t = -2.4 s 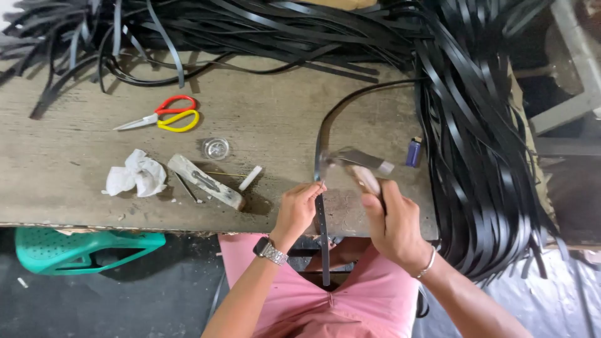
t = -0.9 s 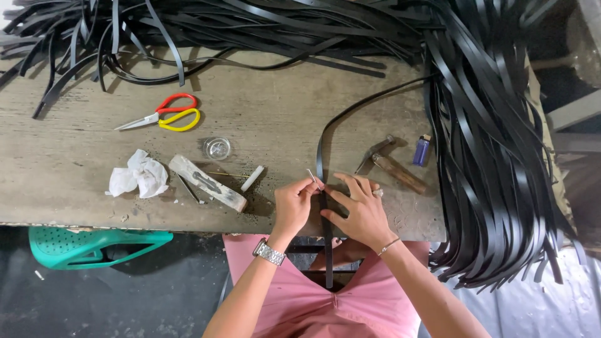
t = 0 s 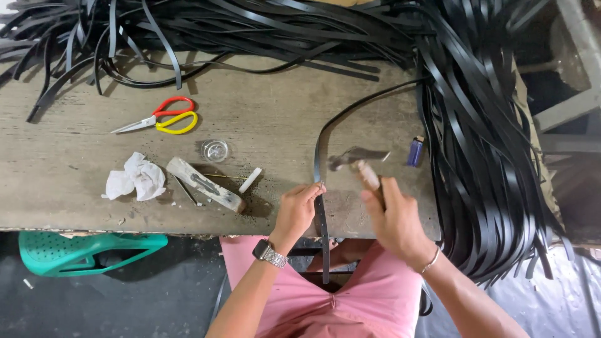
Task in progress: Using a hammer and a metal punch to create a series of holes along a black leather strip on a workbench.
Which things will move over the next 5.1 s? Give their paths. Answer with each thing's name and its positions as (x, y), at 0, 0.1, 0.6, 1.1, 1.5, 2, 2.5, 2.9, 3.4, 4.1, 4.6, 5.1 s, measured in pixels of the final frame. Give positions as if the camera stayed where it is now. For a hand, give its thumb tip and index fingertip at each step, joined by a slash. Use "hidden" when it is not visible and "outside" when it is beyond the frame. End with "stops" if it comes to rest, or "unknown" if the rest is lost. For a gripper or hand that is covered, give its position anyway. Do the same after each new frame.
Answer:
wooden-handled hammer: (365, 172) (345, 184) (348, 179) (387, 168) (387, 168) (387, 168) (382, 166) (353, 179) (341, 180) (382, 169) stops
thin metal punch: (321, 186) (322, 187) (322, 186) (319, 184) (305, 177) (312, 178) (318, 184) (320, 183) (321, 187) (319, 182) (310, 178) (316, 178)
left hand: (316, 190)/(326, 191) (317, 190)/(325, 192) (316, 192)/(324, 192) (318, 189)/(324, 191) (304, 178)/(313, 179) (315, 181)/(322, 188) (314, 188)/(323, 190) (314, 189)/(324, 192) (316, 192)/(325, 193) (317, 185)/(322, 190) stops
right hand: (361, 196)/(373, 199) (349, 203)/(362, 200) (353, 197)/(365, 199) (335, 191)/(336, 177) (316, 209)/(321, 189) (317, 210)/(324, 192) (380, 176)/(398, 176) (351, 197)/(366, 206) (344, 200)/(363, 201) (320, 202)/(323, 180) (318, 210)/(325, 193) (331, 198)/(337, 182)

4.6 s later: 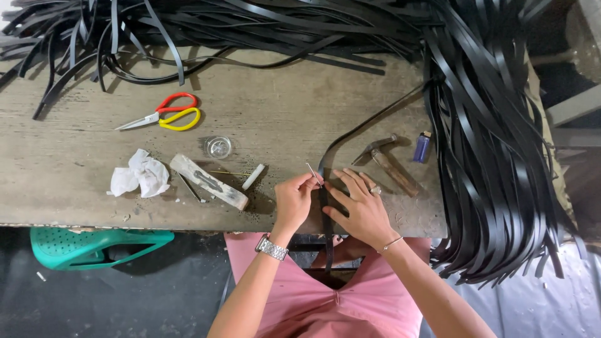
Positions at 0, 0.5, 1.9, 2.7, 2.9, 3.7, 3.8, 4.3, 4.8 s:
wooden-handled hammer: (388, 167) (388, 167) (381, 163) (388, 167) (388, 167) (388, 167) (388, 167) (383, 166) (347, 180)
thin metal punch: (314, 175) (320, 175) (323, 177) (307, 173) (312, 175) (316, 177) (316, 177) (323, 181) (323, 183)
right hand: (322, 208)/(330, 190) (335, 195)/(341, 179) (384, 177)/(393, 164) (321, 209)/(329, 188) (320, 212)/(329, 191) (321, 214)/(324, 188) (321, 214)/(324, 189) (388, 178)/(396, 169) (355, 203)/(367, 197)

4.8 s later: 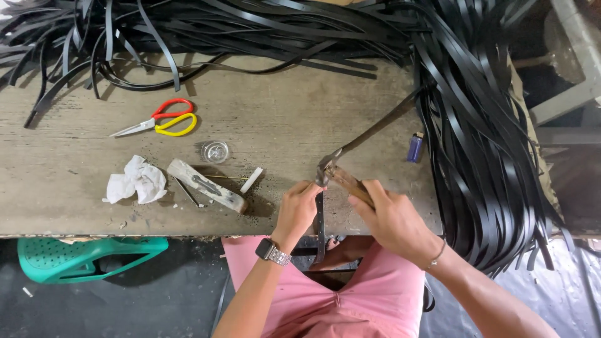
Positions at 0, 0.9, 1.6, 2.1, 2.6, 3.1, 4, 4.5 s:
wooden-handled hammer: (345, 180) (388, 172) stops
thin metal punch: (320, 185) (322, 183) (303, 232) (310, 239) (280, 219) (320, 231) (307, 189) (307, 189)
black leather strip: (345, 149) (345, 149) (345, 149) (328, 161) (312, 161) (327, 164) (391, 158) (418, 196)
left hand: (313, 189)/(325, 190) (318, 191)/(325, 191) (308, 236)/(311, 244) (314, 242)/(319, 248) (283, 222)/(291, 226) (324, 236)/(330, 242) (369, 204)/(378, 189) (395, 188)/(382, 186)
right hand: (353, 203)/(365, 196) (338, 192)/(337, 176) (329, 198)/(327, 173) (333, 199)/(329, 175) (315, 286)/(316, 280) (336, 208)/(317, 210) (371, 203)/(355, 205) (468, 230)/(452, 222)

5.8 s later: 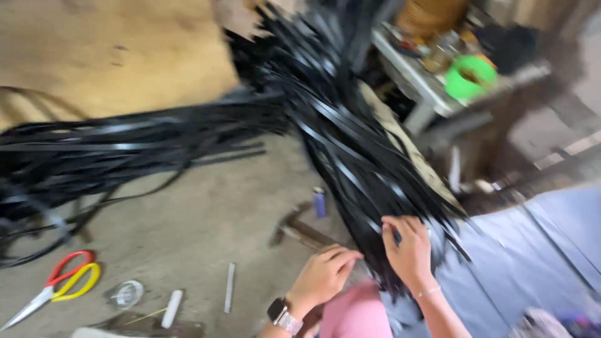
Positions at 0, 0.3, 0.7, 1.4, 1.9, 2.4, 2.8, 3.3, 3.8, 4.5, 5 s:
thin metal punch: (229, 287) (229, 287) (229, 287) (229, 287) (229, 287) (232, 277) (224, 275) (232, 286) (229, 286) (231, 283) (240, 282)
black leather strip: hidden (436, 241) (429, 249) (242, 214) (229, 232) (221, 230) (224, 225) stops
left hand: (352, 261)/(361, 257) (381, 267)/(386, 266) (390, 273)/(392, 270) (272, 336)/(273, 327) (271, 318)/(263, 304) (237, 291)/(227, 292) (230, 292)/(223, 292) (233, 299)/(231, 277) (229, 285)/(235, 278) (231, 281)/(237, 274) (243, 279)/(248, 277)
right hand: (389, 226)/(383, 221) (431, 243)/(436, 234) (423, 244)/(419, 250) (230, 196)/(225, 206) (259, 299)/(249, 279) (256, 301)/(246, 274) (252, 311)/(247, 268) (257, 314)/(246, 274) (252, 312)/(242, 271) stops

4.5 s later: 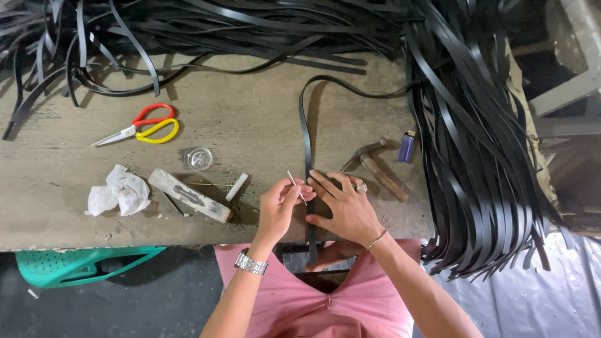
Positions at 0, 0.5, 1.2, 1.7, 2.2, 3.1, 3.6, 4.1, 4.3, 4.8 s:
wooden-handled hammer: (377, 172) (377, 172) (377, 172) (377, 172) (356, 189) (367, 170) (372, 176) stops
thin metal punch: (297, 188) (306, 190) (306, 191) (311, 198) (313, 199) (313, 198) (284, 182) (298, 188) stops
left hand: (299, 186)/(304, 183) (310, 189)/(314, 190) (310, 190)/(315, 194) (312, 199)/(317, 202) (313, 203)/(317, 207) (313, 202)/(316, 205) (283, 181)/(290, 182) (305, 188)/(309, 191) stops
right hand: (305, 220)/(309, 180) (306, 219)/(308, 180) (305, 219)/(307, 180) (361, 186)/(364, 159) (353, 208)/(363, 214) (373, 182)/(377, 168) (304, 220)/(311, 193) stops

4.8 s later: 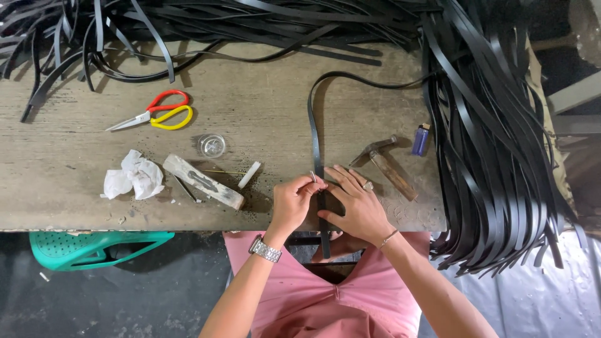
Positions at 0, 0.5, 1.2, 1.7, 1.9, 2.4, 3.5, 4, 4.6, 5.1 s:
wooden-handled hammer: (386, 168) (386, 168) (346, 189) (351, 185) (378, 164) (384, 164) (384, 164) (378, 157) (342, 186) (360, 175)
thin metal punch: (315, 178) (318, 180) (322, 185) (323, 187) (322, 186) (314, 179) (310, 179) (316, 183) (320, 187) (320, 187)
right hand: (316, 214)/(324, 185) (324, 202)/(328, 180) (348, 208)/(361, 203) (354, 203)/(371, 207) (376, 177)/(390, 174) (317, 202)/(318, 177) (315, 216)/(322, 188) (372, 178)/(389, 154) (345, 204)/(359, 198) (360, 191)/(371, 188)

